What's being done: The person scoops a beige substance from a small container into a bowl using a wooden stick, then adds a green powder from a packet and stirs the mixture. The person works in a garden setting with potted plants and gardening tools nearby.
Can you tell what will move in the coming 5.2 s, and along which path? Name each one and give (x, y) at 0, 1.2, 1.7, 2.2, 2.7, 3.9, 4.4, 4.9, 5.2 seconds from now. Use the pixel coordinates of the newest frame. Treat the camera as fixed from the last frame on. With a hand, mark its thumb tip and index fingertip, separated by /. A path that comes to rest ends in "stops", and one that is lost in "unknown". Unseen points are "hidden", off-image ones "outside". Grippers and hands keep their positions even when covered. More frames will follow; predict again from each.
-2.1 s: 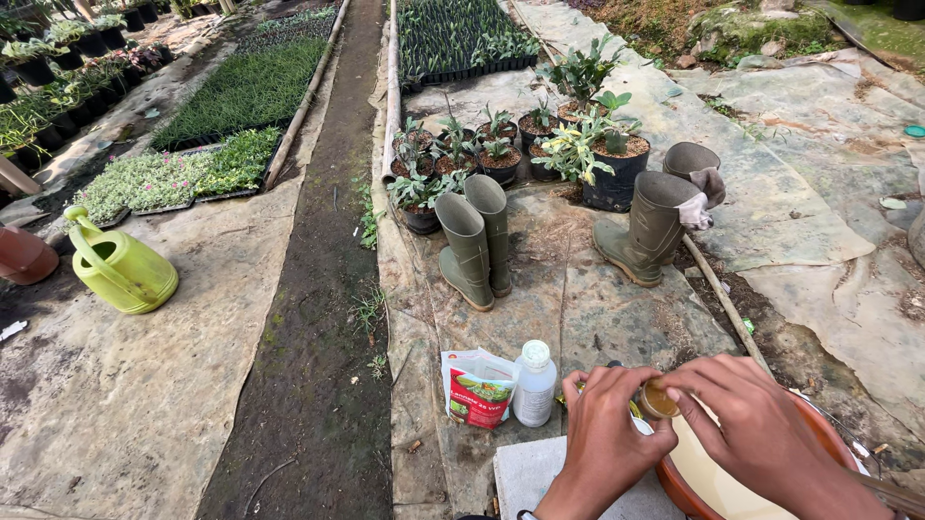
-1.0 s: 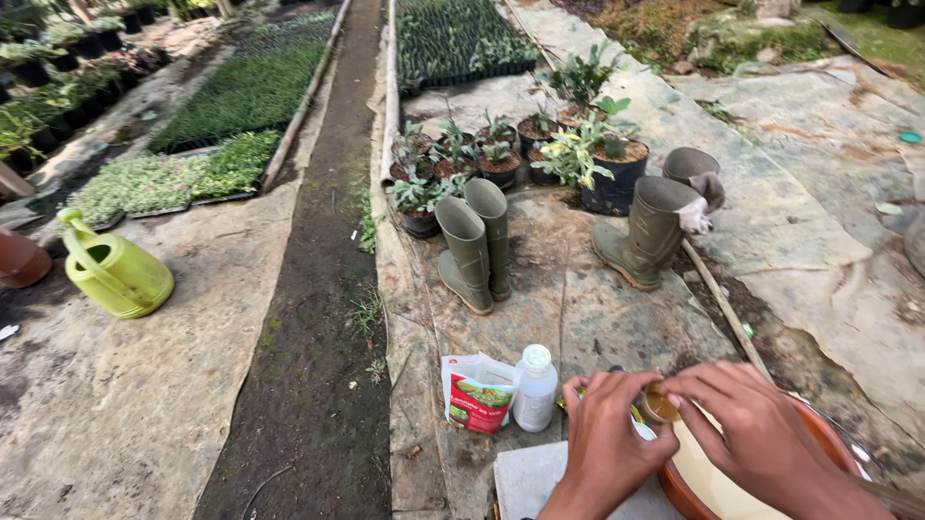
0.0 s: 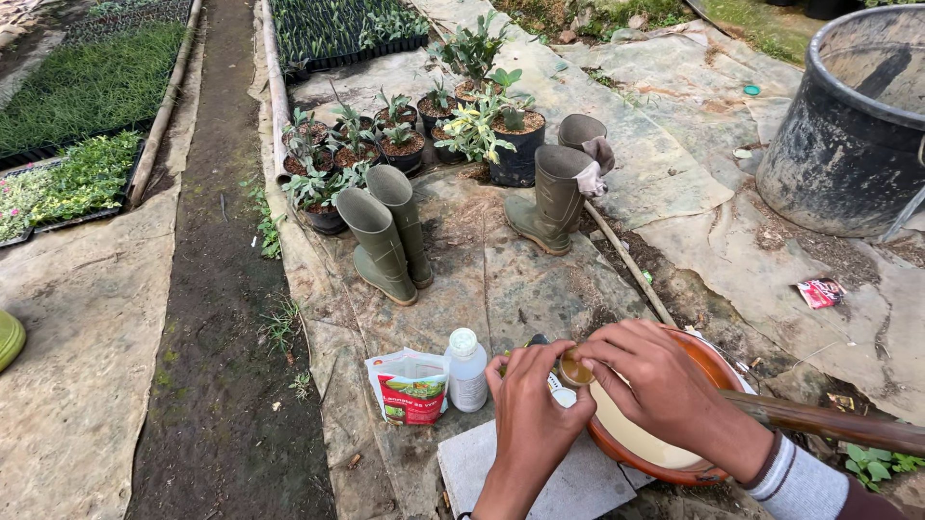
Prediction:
small thin wooden stick: hidden hidden hidden hidden hidden (614, 344) (626, 333) (613, 392) (625, 395)
right hand: (592, 369)/(586, 354) (597, 379)/(589, 373) (593, 379)/(594, 375) (597, 375)/(587, 360) (594, 379)/(587, 372) (606, 356)/(606, 346) (636, 328)/(631, 328) (619, 389)/(617, 384) (634, 386)/(626, 382)

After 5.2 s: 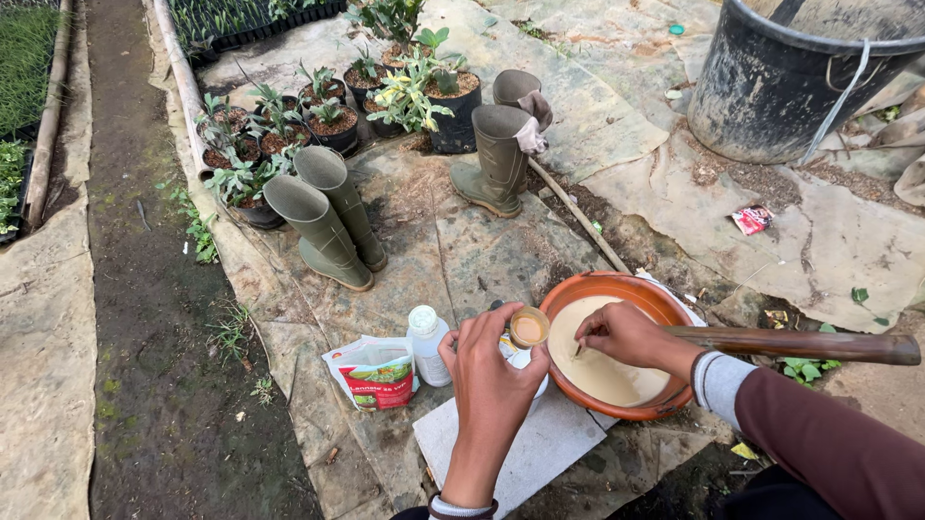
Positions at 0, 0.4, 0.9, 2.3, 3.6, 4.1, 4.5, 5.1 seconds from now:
small round brownish measuring cup: (528, 326) (527, 327) (525, 327) (597, 346) hidden (607, 338) (594, 327) (593, 326)
left hand: (539, 346)/(520, 311) (536, 347)/(521, 308) (534, 346)/(518, 308) (585, 359)/(599, 327) (590, 351)/(590, 349) (603, 357)/(602, 323) (599, 345)/(589, 311) (594, 344)/(587, 310)
right hand: (587, 338)/(579, 335) (579, 360)/(574, 358) (592, 344)/(584, 341) (691, 371)/(690, 368) (699, 366)/(707, 369) (663, 325)/(654, 320) (619, 333)/(612, 327) (620, 326)/(622, 322)

